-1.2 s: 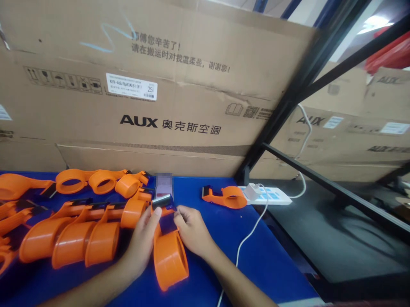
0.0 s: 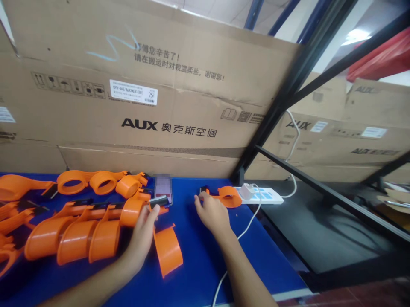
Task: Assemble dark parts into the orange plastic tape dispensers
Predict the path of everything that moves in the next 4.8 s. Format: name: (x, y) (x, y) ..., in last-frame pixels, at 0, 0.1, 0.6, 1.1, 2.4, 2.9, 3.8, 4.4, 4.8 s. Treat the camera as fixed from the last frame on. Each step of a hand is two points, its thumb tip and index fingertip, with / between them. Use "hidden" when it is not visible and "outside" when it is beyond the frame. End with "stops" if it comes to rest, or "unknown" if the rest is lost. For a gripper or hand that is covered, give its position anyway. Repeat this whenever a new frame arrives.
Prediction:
orange tape dispenser: (167, 245) (168, 242) (166, 247) (163, 251) (167, 251) (168, 252) (165, 251) (161, 261) (155, 264)
small dark blue clip: hidden hidden hidden hidden (166, 205) (167, 206) (166, 205) (175, 212) (183, 209)
black plastic bar: (160, 202) (159, 201) (161, 203) (162, 206) (157, 206) (159, 206) (158, 206) (164, 211) (164, 212)
left hand: (157, 204)/(158, 206) (157, 203)/(158, 203) (160, 205)/(160, 206) (165, 207)/(164, 206) (162, 204)/(164, 210) (164, 205)/(164, 217) (164, 205)/(162, 211) (165, 209)/(163, 217) (165, 209)/(165, 216)
right hand: (197, 196)/(200, 200) (194, 195)/(196, 200) (172, 211)/(169, 200) (171, 214)/(169, 201) (175, 213)/(169, 199) (175, 216)/(170, 200) (173, 216)/(169, 202) (173, 218)/(169, 208) (179, 206)/(178, 219)

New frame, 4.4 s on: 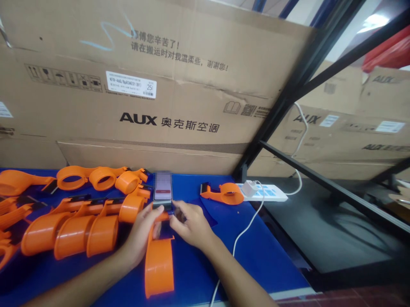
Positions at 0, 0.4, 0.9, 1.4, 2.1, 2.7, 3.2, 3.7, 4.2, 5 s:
orange tape dispenser: (160, 258) (153, 261) (156, 257) (158, 253) (160, 254) (160, 252) (162, 251) (160, 253) (160, 276) (165, 253)
small dark blue clip: (174, 209) (182, 206) (183, 193) stops
black plastic bar: (163, 207) (163, 208) (163, 208) (162, 206) (179, 199) hidden hidden hidden (153, 206) hidden
thin metal blade: hidden hidden hidden hidden (162, 201) (163, 202) (165, 201) (185, 192) hidden hidden
left hand: (164, 206)/(162, 213) (163, 205)/(164, 212) (163, 206)/(162, 216) (162, 204)/(161, 218) (163, 205)/(159, 224) (164, 205)/(163, 215) (166, 205)/(166, 213) (163, 205)/(158, 220) (180, 233)/(180, 233) (166, 207)/(166, 210)
right hand: (172, 215)/(168, 205) (179, 202)/(177, 216) (185, 192)/(186, 193) (176, 202)/(173, 193) (182, 199)/(179, 195) (174, 199)/(171, 202) (173, 201)/(174, 202) (192, 190)/(191, 192) (167, 228)/(165, 226) (170, 202)/(170, 206)

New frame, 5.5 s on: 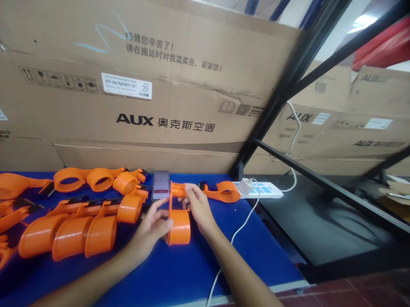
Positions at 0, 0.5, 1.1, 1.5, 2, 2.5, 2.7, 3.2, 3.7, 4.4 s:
orange tape dispenser: (179, 220) (174, 206) (223, 200) (225, 223) (234, 250) stops
orange tape dispenser: (223, 193) (223, 193) (223, 193) (223, 193) (222, 197) (225, 181) (198, 182) (143, 267) (149, 253) (152, 254)
black plastic bar: (202, 186) (202, 186) (202, 186) (202, 186) (202, 186) (212, 172) (185, 160) (155, 192) stops
left hand: (171, 217)/(168, 197) (164, 209)/(159, 193) (167, 216)/(168, 204) (171, 220)/(170, 209) (172, 222)/(173, 212) (171, 222)/(173, 211) (163, 211)/(165, 193) (149, 200)/(156, 192) (146, 198)/(153, 195) (151, 198)/(155, 195)
right hand: (185, 185)/(182, 187) (174, 205)/(175, 181) (225, 196)/(221, 186) (230, 210)/(226, 206) (225, 191)/(223, 179) (224, 174)/(222, 165) (204, 165)/(203, 152) (165, 188)/(167, 201) (163, 205)/(166, 209) (168, 208)/(170, 214)

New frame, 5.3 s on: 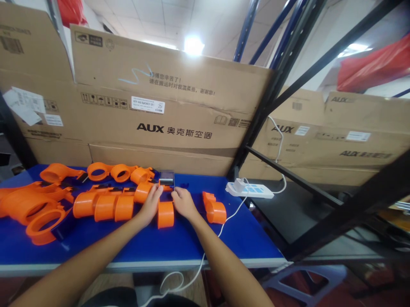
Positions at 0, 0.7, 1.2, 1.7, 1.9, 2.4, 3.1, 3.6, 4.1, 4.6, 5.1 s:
orange tape dispenser: (165, 210) (161, 211) (161, 211) (162, 211) (162, 212) (163, 213) (163, 214) (164, 215) (167, 222) stops
dark blue plastic plate: (166, 196) (181, 199) (194, 196) (194, 199) hidden hidden hidden (206, 199) stops
black plastic bar: (167, 182) (164, 181) (165, 183) (166, 183) (167, 184) (168, 184) (169, 185) (170, 186) (167, 191) stops
left hand: (162, 185)/(166, 185) (158, 182)/(164, 192) (158, 184)/(163, 195) (159, 186)/(162, 195) (159, 186)/(162, 195) (161, 187)/(163, 195) (161, 187)/(164, 195) (165, 189)/(167, 193) (167, 190)/(168, 191) (170, 192)/(169, 193) (169, 192)/(169, 195)
right hand: (174, 192)/(176, 198) (182, 185)/(182, 186) (199, 184)/(198, 177) (199, 189)/(197, 183) (193, 189)/(195, 182) (193, 196)/(196, 191) (201, 198)/(197, 191) (174, 200)/(173, 181) (172, 197)/(170, 184) (172, 199)/(171, 196) (172, 200)/(170, 198)

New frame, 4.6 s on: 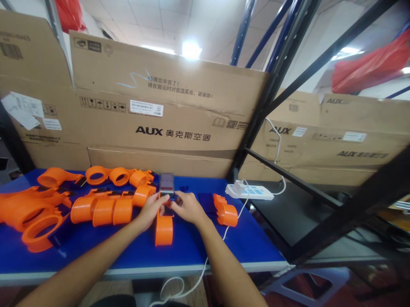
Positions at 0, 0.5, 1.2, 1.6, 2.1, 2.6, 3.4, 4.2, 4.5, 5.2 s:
orange tape dispenser: (164, 226) (164, 227) (167, 224) (166, 225) (166, 225) (165, 226) (165, 225) (166, 224) (164, 229) (167, 242)
small dark blue clip: hidden hidden (172, 195) (172, 195) (173, 196) (176, 198) (184, 195) hidden hidden hidden
black plastic bar: (167, 195) (167, 196) hidden hidden (168, 195) (168, 195) (168, 195) (172, 196) (180, 186) (158, 199)
thin metal blade: hidden hidden hidden hidden hidden hidden hidden hidden (170, 196) (177, 205)
left hand: (169, 195)/(168, 196) (168, 195)/(168, 198) (166, 192)/(168, 193) (165, 191)/(167, 194) (166, 191)/(168, 195) (164, 191)/(166, 195) (165, 191)/(166, 194) (165, 191)/(167, 192) (169, 195)/(168, 199) (175, 205)/(174, 209)
right hand: (171, 202)/(170, 199) (172, 203)/(169, 201) (175, 204)/(169, 190) (175, 206)/(167, 196) (175, 206)/(168, 200) (176, 202)/(173, 203) (187, 189)/(187, 185) (171, 197)/(169, 191) (180, 189)/(179, 185) (174, 200)/(171, 196)

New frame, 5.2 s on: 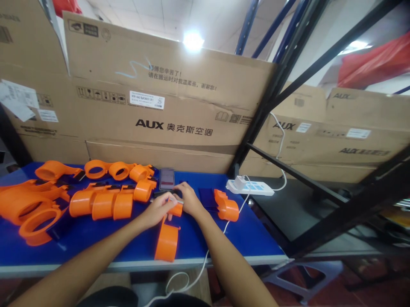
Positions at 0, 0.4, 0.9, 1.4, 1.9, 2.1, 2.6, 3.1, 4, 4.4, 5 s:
orange tape dispenser: (168, 236) (169, 220) (164, 218) (164, 221) (177, 209) (179, 199) (199, 177) (203, 175) (199, 173) stops
orange tape dispenser: (143, 190) (143, 190) (143, 190) (143, 190) (143, 190) (143, 190) (143, 190) (143, 190) (143, 190) (143, 190) (161, 165)
thin metal blade: (178, 200) (169, 187) (186, 178) hidden hidden hidden (174, 204) (174, 204) hidden hidden hidden
left hand: (177, 200)/(175, 204) (168, 187)/(170, 192) (165, 186)/(164, 193) (167, 187)/(166, 195) (163, 186)/(163, 192) (160, 184)/(166, 187) (163, 183)/(168, 186) (165, 185)/(169, 186) (181, 217)/(171, 220) (181, 224)/(167, 226) (179, 203)/(175, 210)
right hand: (175, 194)/(172, 190) (176, 186)/(174, 186) (189, 179)/(188, 181) (175, 197)/(175, 199) (177, 209)/(170, 180) (178, 196)/(177, 174) (198, 170)/(205, 170) (197, 174)/(211, 170) (171, 185)/(172, 175) (142, 200)/(143, 176) (165, 166)/(166, 154)

